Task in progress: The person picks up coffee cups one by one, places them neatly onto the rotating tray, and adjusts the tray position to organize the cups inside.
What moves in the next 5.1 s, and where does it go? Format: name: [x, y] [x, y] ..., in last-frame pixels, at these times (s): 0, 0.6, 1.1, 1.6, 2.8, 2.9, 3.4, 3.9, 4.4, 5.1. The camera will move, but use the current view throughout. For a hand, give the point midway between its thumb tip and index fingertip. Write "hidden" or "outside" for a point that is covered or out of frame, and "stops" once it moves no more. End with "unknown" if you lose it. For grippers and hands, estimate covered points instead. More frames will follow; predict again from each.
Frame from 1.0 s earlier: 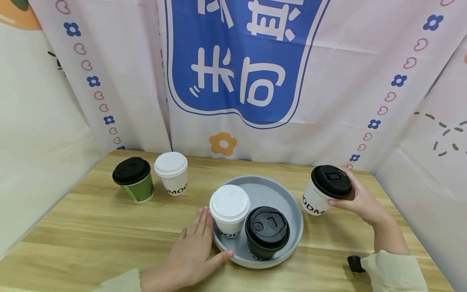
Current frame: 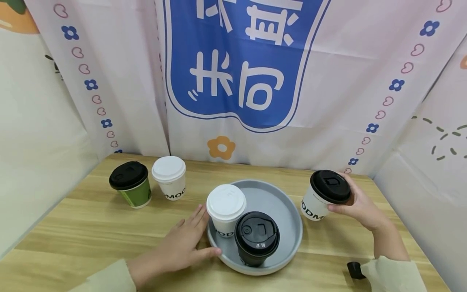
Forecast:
white cup with white lid: [226, 211] [226, 207] [226, 203] [226, 199] stops
black cup with black lid: [256, 238] [250, 237] [246, 235] [242, 233] stops
white cup with black lid: [324, 195] [323, 196] [324, 195] [324, 196] [329, 196] [328, 196] [326, 191] [312, 195] [299, 203] [288, 221]
left hand: [210, 227] [208, 220] [208, 215] [208, 210] unknown
right hand: [320, 189] [320, 190] [320, 190] [321, 189] [326, 189] [325, 189] [322, 186] [309, 190] [296, 197] [284, 214]

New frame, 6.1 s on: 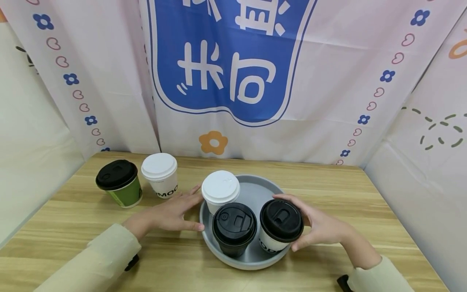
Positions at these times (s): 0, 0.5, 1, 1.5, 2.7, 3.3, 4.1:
left hand: [203, 205] [202, 205] [203, 204] [203, 204] [179, 185] [134, 163] [111, 171]
right hand: [277, 219] [292, 206] [283, 200] [279, 204] [279, 208] unknown

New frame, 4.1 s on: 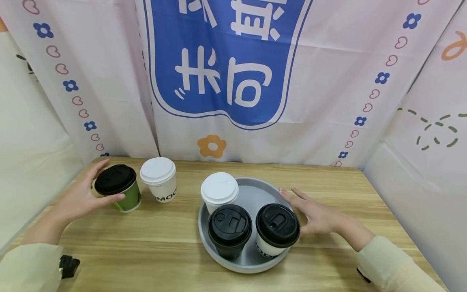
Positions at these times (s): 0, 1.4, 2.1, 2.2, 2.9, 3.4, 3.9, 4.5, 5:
white cup with white lid: [220, 195] [221, 192] [225, 187] [225, 187] [225, 186] stops
black cup with black lid: [230, 231] [225, 227] [221, 222] [221, 223] [220, 222] [220, 221] [218, 220] stops
white cup with black lid: [277, 230] [272, 233] [266, 235] [266, 236] [265, 236] [264, 236] [262, 237] stops
green cup with black lid: [120, 188] [114, 194] [124, 196] [127, 197] [146, 197] [158, 197] [159, 198] [157, 200] [156, 203]
left hand: [110, 176] [108, 184] [119, 186] [122, 187] [142, 189] [154, 189] [156, 190] [153, 192] [153, 194]
right hand: [278, 211] [279, 217] [279, 223] [279, 223] unknown

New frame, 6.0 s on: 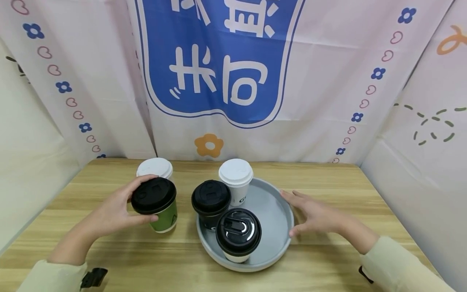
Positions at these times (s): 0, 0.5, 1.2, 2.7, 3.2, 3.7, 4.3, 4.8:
white cup with white lid: [236, 182] [242, 181] [244, 181] [250, 182] [253, 182] stops
black cup with black lid: [211, 204] [212, 197] [213, 192] [217, 186] [220, 184] [222, 182] stops
white cup with black lid: [239, 235] [231, 232] [225, 230] [219, 226] [217, 223] [214, 220] stops
green cup with black lid: [156, 205] [157, 205] [157, 207] [157, 207] [158, 209] [156, 210] [157, 217] [168, 232]
left hand: [153, 195] [154, 196] [153, 196] [153, 197] [153, 198] [152, 201] [152, 210] [164, 226]
right hand: [278, 211] [278, 218] [279, 220] [281, 217] [281, 223] [282, 227] stops

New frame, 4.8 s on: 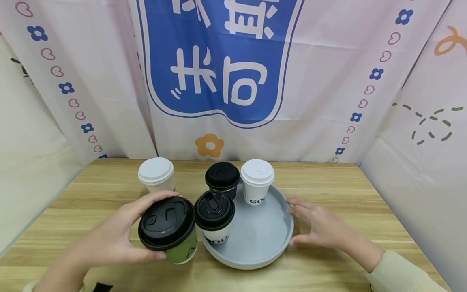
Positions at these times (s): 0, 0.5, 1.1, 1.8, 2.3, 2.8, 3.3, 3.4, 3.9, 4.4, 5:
green cup with black lid: [170, 230] [195, 239] [232, 232] [252, 228] stops
left hand: [166, 223] [191, 234] [228, 229] [250, 223] [249, 223] [246, 225] [246, 224] [246, 224] [243, 214] [203, 181] [157, 159]

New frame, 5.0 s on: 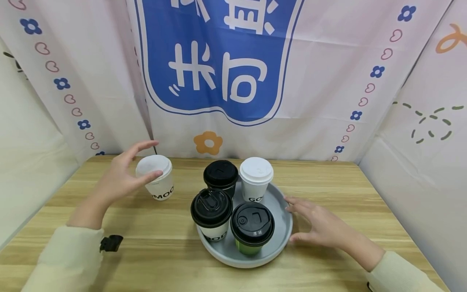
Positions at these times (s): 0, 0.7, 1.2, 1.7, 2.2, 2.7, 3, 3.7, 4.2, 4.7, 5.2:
white cup with white lid: [256, 180] [256, 180] [256, 180] [256, 180] [256, 180] [256, 180] [255, 179] [259, 181] [264, 184] [268, 187] [268, 188]
black cup with black lid: [221, 178] [221, 178] [221, 178] [221, 178] [221, 178] [221, 178] [221, 178] [225, 177] [231, 176] [236, 176] [236, 175]
white cup with black lid: [212, 215] [212, 215] [212, 215] [212, 215] [212, 215] [212, 215] [212, 215] [211, 210] [209, 202] [209, 197] [209, 196]
green cup with black lid: [252, 229] [252, 229] [252, 229] [252, 229] [252, 229] [252, 229] [253, 229] [246, 229] [238, 227] [234, 226] [233, 225]
white cup with white lid: [156, 178] [156, 178] [156, 177] [156, 178] [154, 179] [155, 181] [155, 183] [158, 188] [161, 189] stops
left hand: [155, 157] [145, 163] [148, 166] [148, 168] [146, 170] [147, 175] [148, 177] [152, 180] [155, 182] stops
right hand: [280, 224] [280, 224] [280, 222] [280, 219] [281, 206] [275, 197] [275, 201] [278, 205] [280, 211] [281, 216] [281, 202]

